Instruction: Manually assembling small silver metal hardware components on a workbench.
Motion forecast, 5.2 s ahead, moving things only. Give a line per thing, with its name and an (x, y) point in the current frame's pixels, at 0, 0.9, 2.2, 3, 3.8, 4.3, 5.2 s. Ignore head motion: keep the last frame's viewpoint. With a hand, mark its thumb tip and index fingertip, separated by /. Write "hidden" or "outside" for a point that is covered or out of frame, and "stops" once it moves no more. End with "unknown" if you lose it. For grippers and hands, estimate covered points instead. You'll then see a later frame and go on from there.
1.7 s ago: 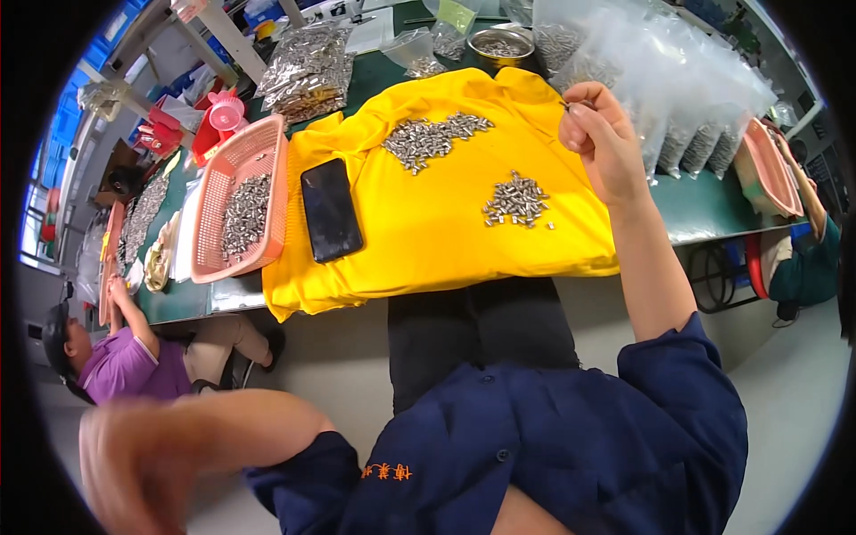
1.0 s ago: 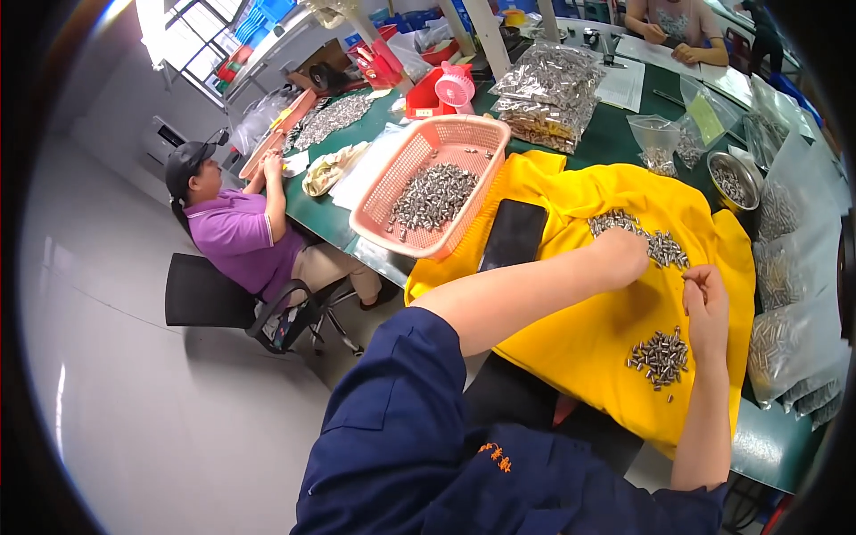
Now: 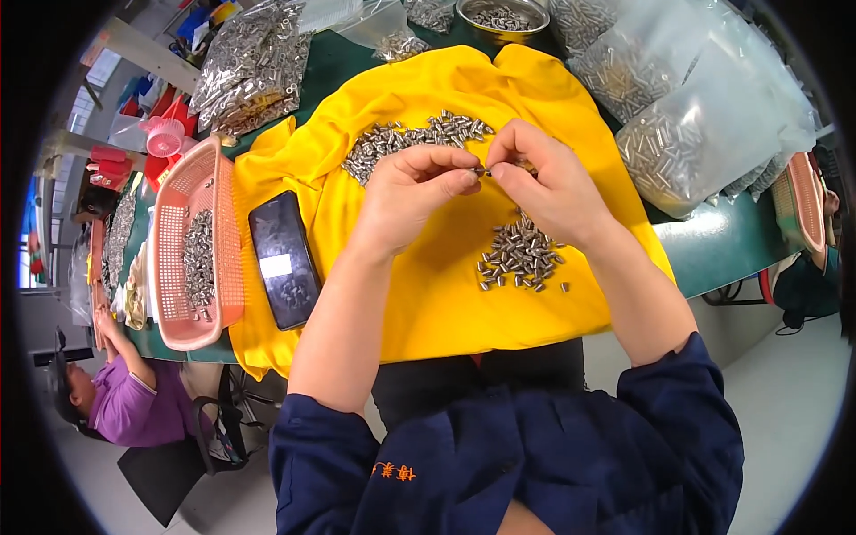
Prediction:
thin metal pin tool: (488, 173) (482, 173) (476, 182) (518, 134) (490, 159) stops
small silver metal cap: hidden hidden hidden hidden hidden (435, 144) (466, 163)
left hand: (464, 175)/(471, 159) (464, 176)/(469, 165) (463, 185)/(460, 174) (470, 17)/(468, 3) (436, 165)/(435, 158) (433, 155)/(432, 141) (451, 164)/(460, 151)
right hand: (500, 169)/(498, 162) (495, 176)/(496, 167) (492, 180)/(492, 173) (529, 146)/(531, 139) (501, 164)/(503, 156) (503, 162)/(504, 152) (508, 165)/(507, 160)

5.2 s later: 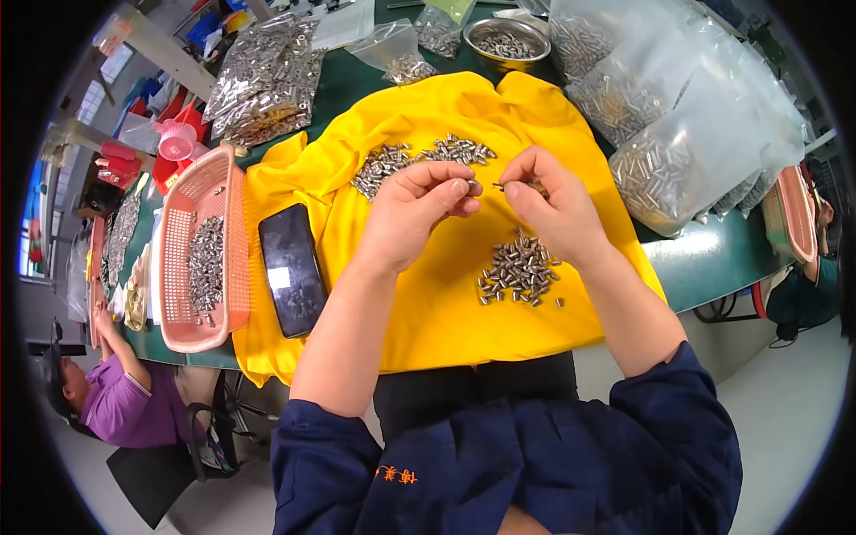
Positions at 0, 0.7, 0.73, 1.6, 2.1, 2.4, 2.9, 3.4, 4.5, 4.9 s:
thin metal pin tool: (499, 185) (494, 201) (494, 201) (501, 191) (495, 204) (488, 207) (501, 184) (507, 181) hidden hidden
small silver metal cap: (472, 185) (489, 202) (490, 202) (487, 192) (490, 204) (480, 206) hidden hidden hidden hidden
left hand: (458, 185)/(467, 173) (477, 199)/(485, 192) (478, 200)/(485, 192) (474, 199)/(475, 184) (479, 210)/(479, 196) (470, 205)/(472, 192) (373, 32)/(368, 27) (364, 27)/(363, 22) (413, 196)/(397, 187) (391, 189)/(371, 181)
right hand: (511, 187)/(510, 183) (504, 206)/(506, 194) (503, 205)/(506, 194) (515, 190)/(516, 182) (505, 202)/(506, 194) (502, 203)/(502, 198) (518, 195)/(518, 187) (515, 191)/(517, 181) (522, 165)/(513, 153) (555, 155)/(543, 140)

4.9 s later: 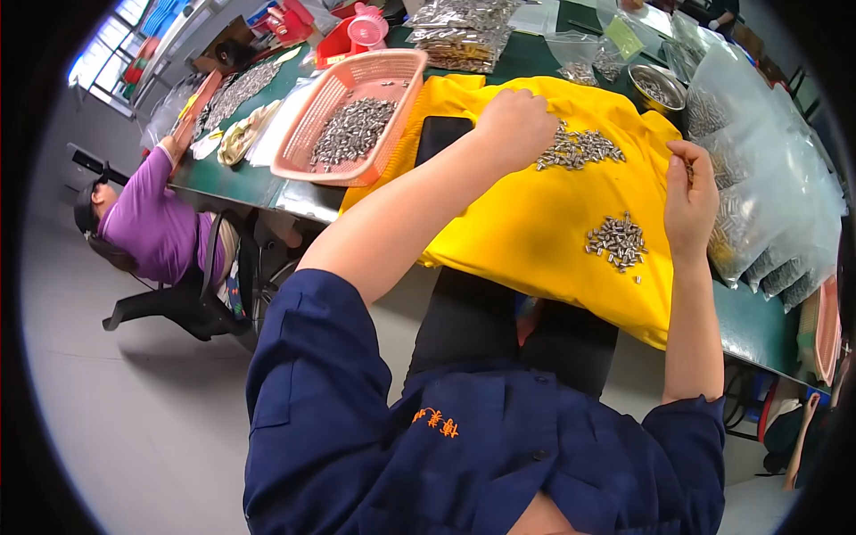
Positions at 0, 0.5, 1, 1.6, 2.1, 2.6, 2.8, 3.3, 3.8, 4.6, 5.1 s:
left hand: (549, 142)/(536, 130) (621, 123)/(617, 123) (535, 109)/(534, 107) (548, 139)/(545, 135) (599, 157)/(605, 152) (605, 171)/(610, 165) (604, 173)/(609, 168) (593, 171)/(600, 166) (597, 162)/(601, 157) (606, 167)/(610, 161) (607, 171)/(613, 165)
right hand: (676, 160)/(671, 148) (490, 55)/(476, 40) (575, 141)/(570, 125) (625, 167)/(623, 158) (629, 175)/(623, 170) (630, 175)/(631, 173) stops

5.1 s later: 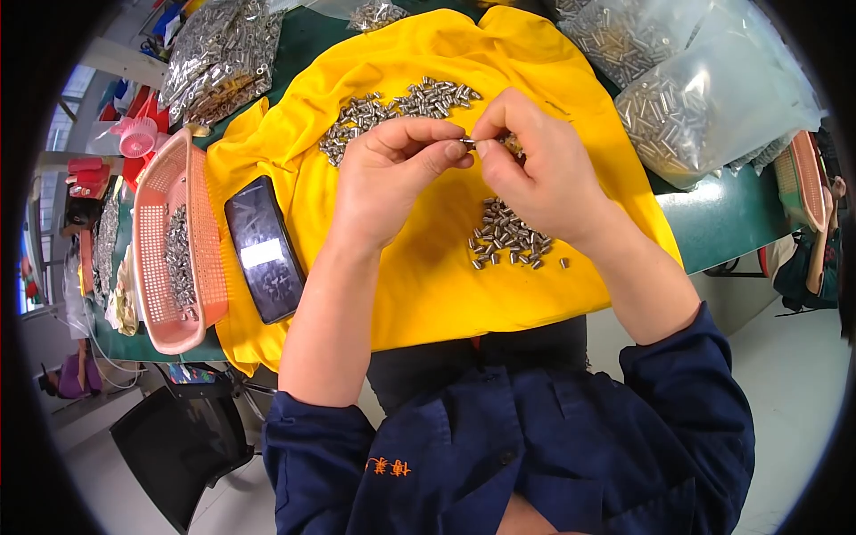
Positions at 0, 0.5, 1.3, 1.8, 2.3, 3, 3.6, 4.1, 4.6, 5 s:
thin metal pin tool: (473, 144) (476, 146) (469, 158) (497, 127) (483, 132) (475, 117) (472, 123) (466, 128) (473, 141) (470, 147)
small silver metal cap: hidden hidden hidden hidden hidden hidden hidden (395, 119) (461, 141) (463, 147)
left hand: (451, 145)/(457, 131) (452, 148)/(458, 135) (453, 155)/(458, 141) (321, 9)/(322, 3) outside (388, 134)/(391, 121) (395, 139)/(394, 127) (388, 120)/(392, 110) (443, 139)/(452, 127) (457, 148)/(465, 135)
right hand: (486, 146)/(490, 137) (487, 150)/(495, 139) (481, 158)/(485, 146) (520, 131)/(519, 126) (500, 146)/(510, 137) (491, 127)/(495, 117) (487, 133)/(490, 122) (484, 136)/(485, 126) (488, 140)/(486, 132) (482, 147)/(487, 143)

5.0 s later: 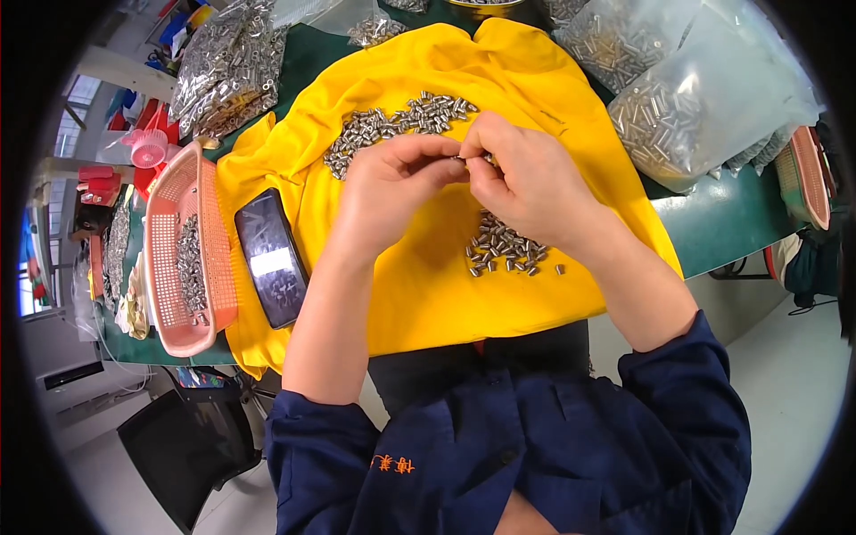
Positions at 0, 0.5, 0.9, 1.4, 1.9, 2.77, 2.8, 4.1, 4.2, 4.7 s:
thin metal pin tool: (464, 160) (465, 149) (467, 159) (508, 105) (495, 108) (473, 149) (474, 149) (492, 123) (487, 126) (475, 144)
small silver metal cap: (459, 160) (448, 150) (461, 157) (504, 218) hidden hidden hidden hidden hidden hidden
small silver metal cap: hidden hidden hidden hidden hidden hidden hidden hidden (439, 129) (464, 145)
left hand: (453, 161)/(460, 149) (429, 153)/(436, 135) (447, 159)/(451, 145) (482, 216)/(492, 206) (435, 125)/(437, 118) (454, 158)/(458, 142) (453, 158)/(458, 142) (428, 143)/(433, 131) (431, 141)/(439, 127) (447, 147)/(452, 132)
right hand: (475, 160)/(480, 156) (482, 147)/(483, 139) (482, 159)/(483, 152) (521, 110)/(523, 100) (510, 114)/(514, 104) (491, 147)/(487, 141) (491, 147)/(487, 141) (500, 127)/(500, 123) (500, 125)/(500, 120) (490, 140)/(487, 135)

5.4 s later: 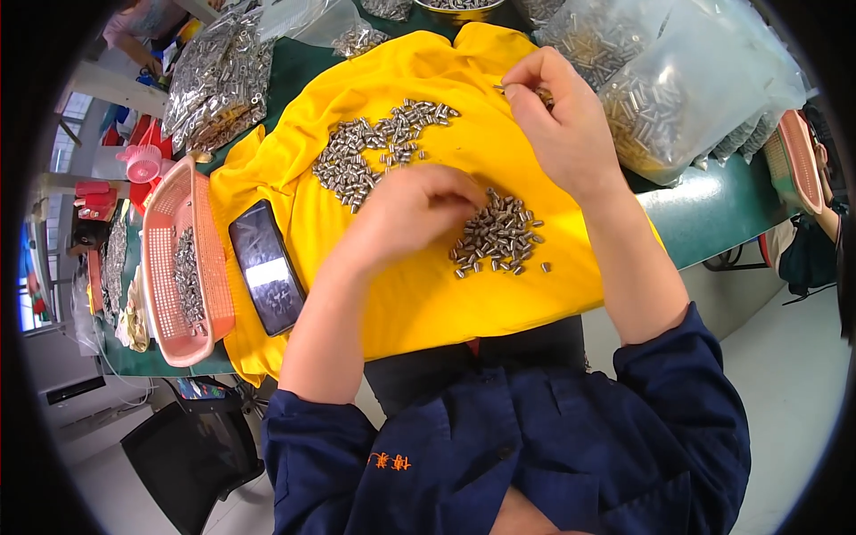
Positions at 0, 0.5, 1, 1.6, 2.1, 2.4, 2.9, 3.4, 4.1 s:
thin metal pin tool: (500, 88) (474, 104) (459, 144) (455, 150) (454, 151) (462, 136) (454, 155) (457, 148) (460, 140)
small silver metal cap: hidden hidden (450, 147) (450, 151) (450, 150) (428, 143) (449, 155) (443, 147) (434, 137)
left hand: (459, 201)/(468, 187) (440, 123)/(445, 107) (437, 152)/(443, 136) (443, 156)/(445, 143) (442, 157)/(444, 144) (423, 150)/(425, 136) (439, 159)/(441, 146) (442, 161)/(446, 143) (428, 145)/(432, 133)
right hand: (511, 94)/(512, 86) (491, 109)/(491, 101) (472, 140)/(470, 136) (468, 147)/(469, 142) (467, 151)/(470, 145) (478, 136)/(478, 127) (466, 154)/(470, 148) (466, 155)/(467, 148) (476, 134)/(476, 128)

